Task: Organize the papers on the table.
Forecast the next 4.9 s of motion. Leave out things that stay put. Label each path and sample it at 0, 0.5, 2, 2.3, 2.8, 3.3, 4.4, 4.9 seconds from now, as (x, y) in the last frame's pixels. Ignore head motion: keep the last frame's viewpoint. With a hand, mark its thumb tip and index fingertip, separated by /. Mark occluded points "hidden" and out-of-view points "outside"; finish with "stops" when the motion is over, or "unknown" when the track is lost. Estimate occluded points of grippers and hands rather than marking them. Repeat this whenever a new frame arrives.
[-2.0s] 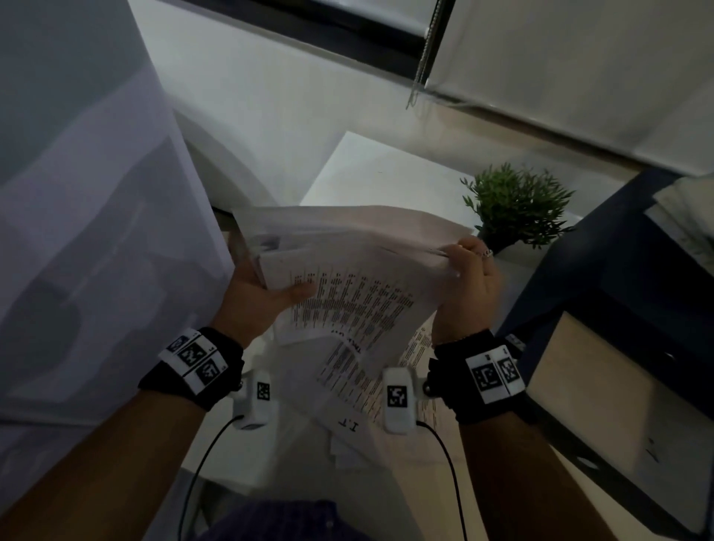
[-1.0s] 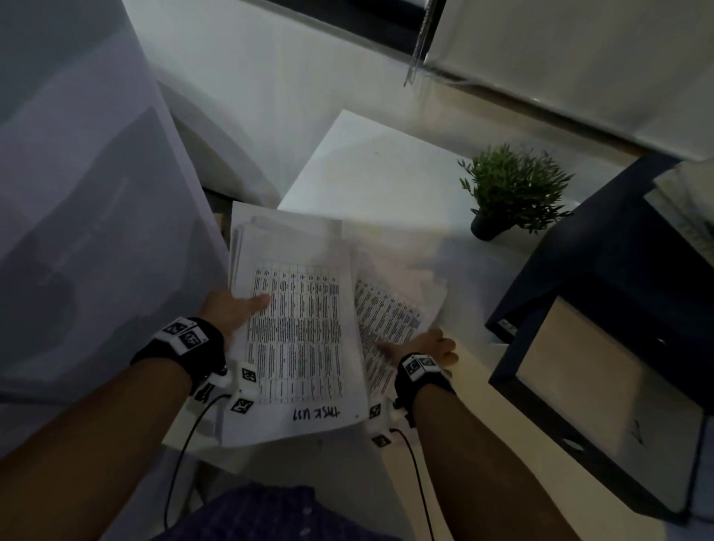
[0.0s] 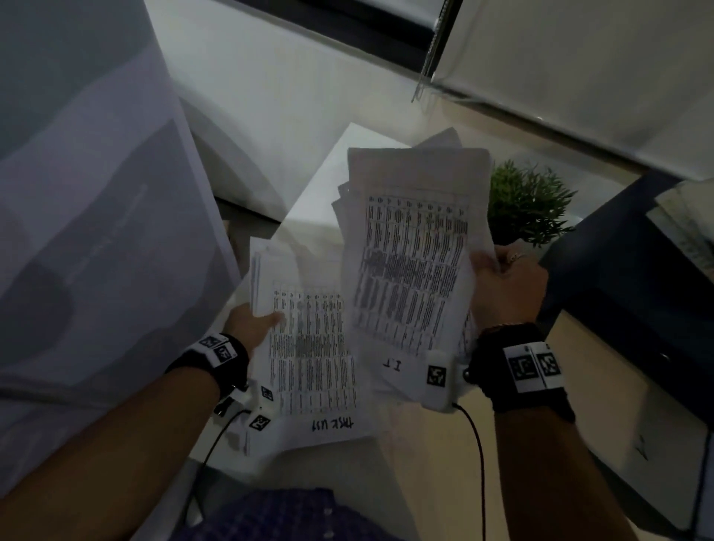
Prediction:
thick stack of printed papers: (307, 348) (272, 340) (282, 342) (287, 345) (308, 342) (316, 324) (349, 265) (296, 272)
bunch of printed sheets marked IT: (411, 268) (330, 327) (317, 335) (310, 392) hidden hidden hidden hidden
printed sheets marked TASKLIST: hidden (421, 294) (425, 281) (390, 261) (322, 324) (320, 309) (349, 282) (297, 286)
left hand: (284, 312)/(273, 314) (270, 298)/(264, 312) (275, 319)/(257, 309) (283, 322)/(275, 309) (285, 307)/(256, 306) (283, 304)/(279, 288) (316, 275)/(288, 247) (268, 259)/(260, 241)
right hand: (477, 246)/(473, 250) (395, 304)/(397, 291) (472, 272)/(462, 281) (437, 243)/(444, 255) (364, 321)/(383, 300) (349, 314)/(394, 287) (456, 223)/(450, 211) (365, 332)/(421, 331)

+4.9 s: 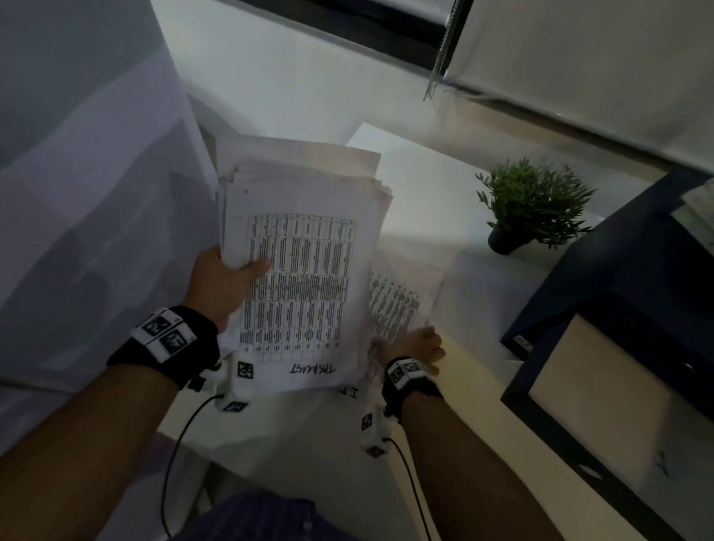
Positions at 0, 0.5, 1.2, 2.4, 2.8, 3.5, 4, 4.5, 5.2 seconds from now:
thick stack of printed papers: (299, 271) (270, 282) (320, 367) (385, 229) (388, 278) (395, 270) (396, 273) (410, 277) (397, 279)
printed sheets marked TASKLIST: (299, 284) (271, 293) (335, 418) hidden hidden hidden hidden hidden hidden
printed sheet marked IT: (396, 310) (386, 309) (389, 308) (384, 245) (384, 301) (389, 297) (391, 301) (403, 301) (395, 299)
left hand: (272, 258)/(264, 240) (242, 267)/(234, 252) (312, 315)/(303, 326) (317, 239)/(305, 201) (329, 264)/(303, 233) (337, 194)/(328, 189) (336, 177)/(323, 176) (373, 237)/(356, 209) (376, 269)/(351, 230)
right hand: (371, 333)/(429, 333) (382, 337)/(410, 334) (408, 323)/(440, 307) (431, 258)/(440, 244) (464, 249)/(480, 241) (476, 234)/(497, 217) (444, 273)/(456, 268) (466, 265)/(479, 252) (498, 209)/(500, 216)

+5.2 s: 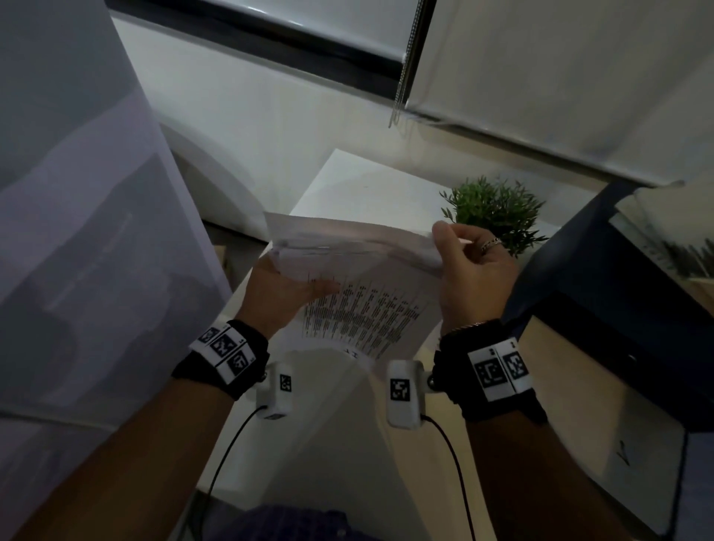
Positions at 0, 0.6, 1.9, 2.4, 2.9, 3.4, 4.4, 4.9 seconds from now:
thick stack of printed papers: (359, 290) (361, 297) (367, 296) (374, 287) (374, 290) (372, 290) (374, 310) (376, 306)
printed sheet marked IT: (359, 309) (359, 314) (365, 310) (371, 303) (371, 305) (368, 306) (371, 323) (373, 321)
left hand: (339, 282)/(318, 248) (336, 283)/(325, 253) (320, 243)/(292, 234) (334, 215)/(305, 217) (317, 204)/(308, 215) (329, 202)/(326, 218) (346, 284)/(318, 253) (327, 226)/(329, 236)
right hand: (441, 223)/(445, 229) (442, 252)/(440, 263) (412, 265)/(440, 254) (420, 271)/(433, 272) (443, 250)/(439, 257) (445, 247)/(436, 254) (445, 269)/(450, 270) (436, 268)/(459, 255)

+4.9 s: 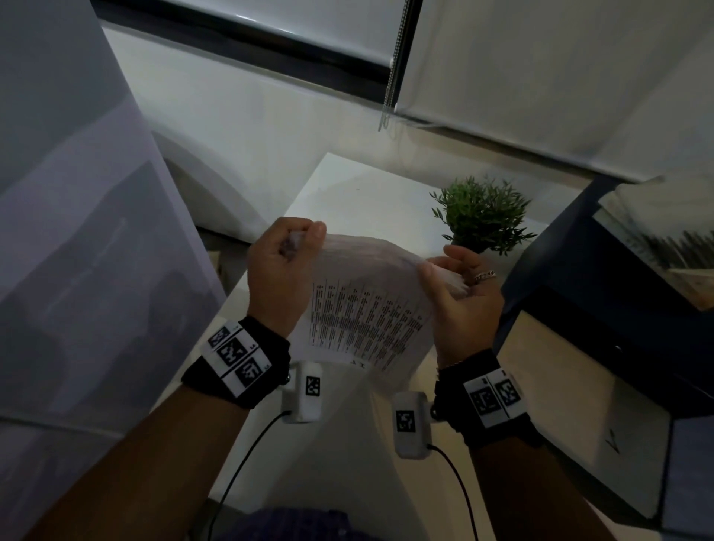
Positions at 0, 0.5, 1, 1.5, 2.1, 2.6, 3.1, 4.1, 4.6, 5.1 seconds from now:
thick stack of printed papers: (366, 303) (363, 304) (365, 300) (357, 306) (346, 298) (357, 301) (349, 296) (343, 286) (343, 285) (361, 278)
printed sheet marked IT: (364, 318) (358, 316) (363, 316) (353, 323) (344, 318) (353, 314) (348, 311) (338, 309) (337, 312) (357, 295)
left hand: (317, 226)/(319, 236) (293, 218)/(298, 230) (335, 296)/(328, 272) (324, 290)/(296, 264) (309, 233)/(299, 232) (326, 281)/(303, 261) (325, 282)/(300, 250) (336, 278)/(334, 255) (342, 270)/(342, 252) (327, 247)/(311, 228)
right hand: (423, 264)/(445, 251) (397, 288)/(410, 275) (407, 290)/(421, 283) (429, 256)/(435, 250) (385, 294)/(395, 283) (390, 286)/(407, 276) (431, 249)/(433, 244) (353, 273)/(381, 218) (346, 271)/(362, 208) (405, 272)/(417, 263)

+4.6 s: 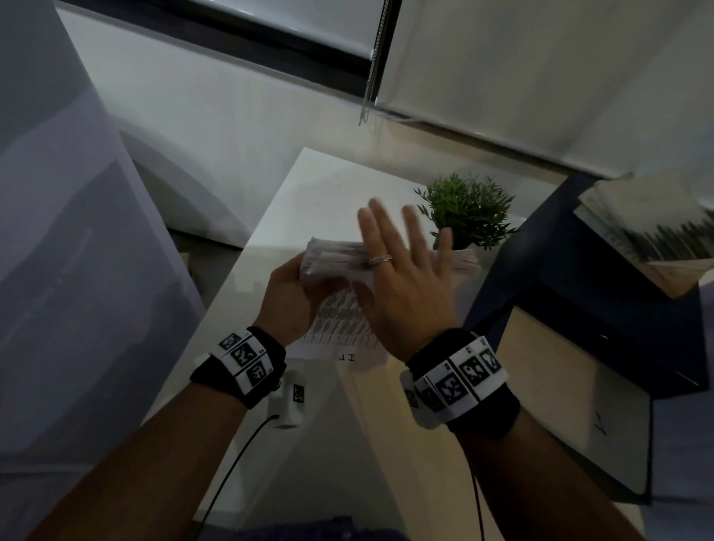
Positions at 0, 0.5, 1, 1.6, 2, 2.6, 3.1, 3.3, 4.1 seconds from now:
thick stack of printed papers: (348, 292) (366, 284) (365, 309) (355, 309) (355, 301) (343, 294) (342, 273) (342, 284) (349, 301)
printed sheet marked IT: (344, 321) (363, 302) (361, 325) (351, 326) (351, 319) (342, 310) (343, 291) (342, 303) (348, 319)
left hand: (345, 276)/(344, 257) (331, 254)/(312, 234) (336, 306)/(313, 282) (320, 312)/(312, 283) (323, 304)/(327, 281) (319, 281)/(319, 260) (304, 243)/(306, 242) (300, 257)/(276, 238) (321, 291)/(311, 266)
right hand: (351, 278)/(368, 212) (410, 276)/(420, 266) (376, 332)/(393, 312) (395, 318)/(410, 313) (385, 310)/(417, 284) (352, 337)/(384, 309) (363, 316)/(375, 301) (369, 326)/(381, 307) (353, 352)/(383, 325)

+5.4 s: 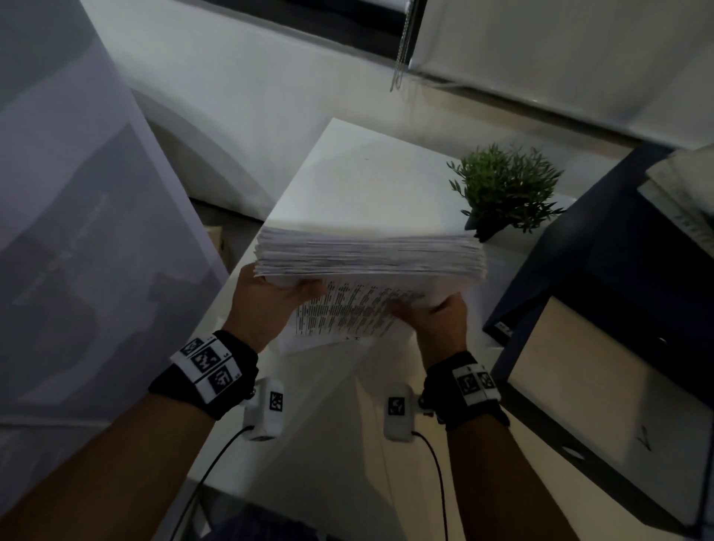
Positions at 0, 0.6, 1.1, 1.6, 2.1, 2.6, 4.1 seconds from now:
thick stack of printed papers: (363, 284) (364, 283) (364, 285) (365, 285) (380, 284) (389, 273) (388, 283)
printed sheet marked IT: (355, 308) (355, 299) (352, 303) (353, 304) (372, 299) (380, 291) (384, 302)
left hand: (329, 283)/(321, 255) (291, 251)/(298, 237) (289, 196)/(292, 197) (270, 189)/(296, 200) (313, 250)/(319, 224) (337, 270)/(335, 244) (339, 251)/(322, 226)
right hand: (387, 306)/(408, 283) (402, 290)/(421, 273) (395, 302)/(412, 279) (395, 298)/(410, 273) (420, 294)/(439, 277) (428, 286)/(441, 265) (433, 284)/(454, 258)

